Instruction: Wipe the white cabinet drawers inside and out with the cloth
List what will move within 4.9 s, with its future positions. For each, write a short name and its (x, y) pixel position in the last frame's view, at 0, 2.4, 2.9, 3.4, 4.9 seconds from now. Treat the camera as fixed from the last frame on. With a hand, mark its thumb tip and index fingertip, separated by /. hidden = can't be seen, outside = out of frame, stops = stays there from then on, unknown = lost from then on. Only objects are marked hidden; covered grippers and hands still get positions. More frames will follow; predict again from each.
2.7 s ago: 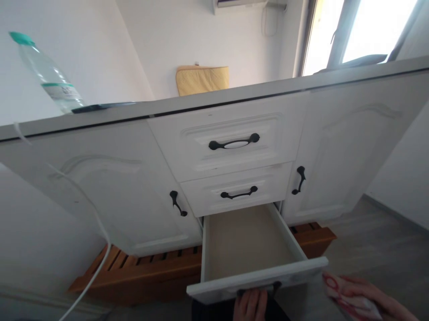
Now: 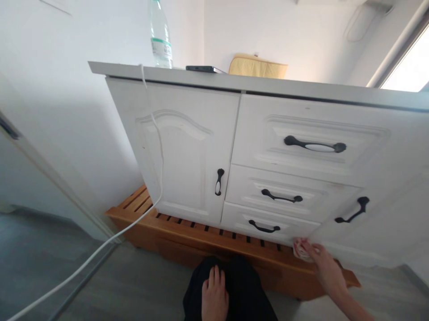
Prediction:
white cloth with red pattern: (302, 249) (304, 263) (313, 276) (330, 298) (297, 310)
right hand: (315, 258)/(298, 241) (312, 265)/(303, 259) unknown

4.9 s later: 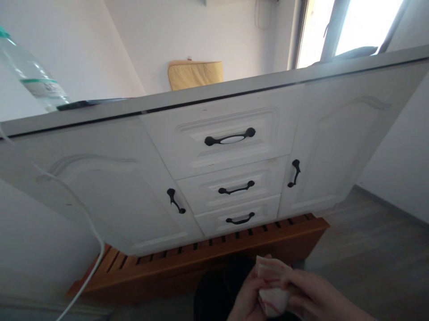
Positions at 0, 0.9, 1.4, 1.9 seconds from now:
white cloth with red pattern: (272, 285) (298, 279) (292, 292) (275, 274)
left hand: (274, 291)/(273, 260) (279, 280)/(267, 264) (265, 260)/(261, 272) (280, 278)/(276, 259)
right hand: (289, 300)/(285, 302) (292, 255)/(288, 266) (287, 265)/(294, 281) (285, 261)/(277, 246)

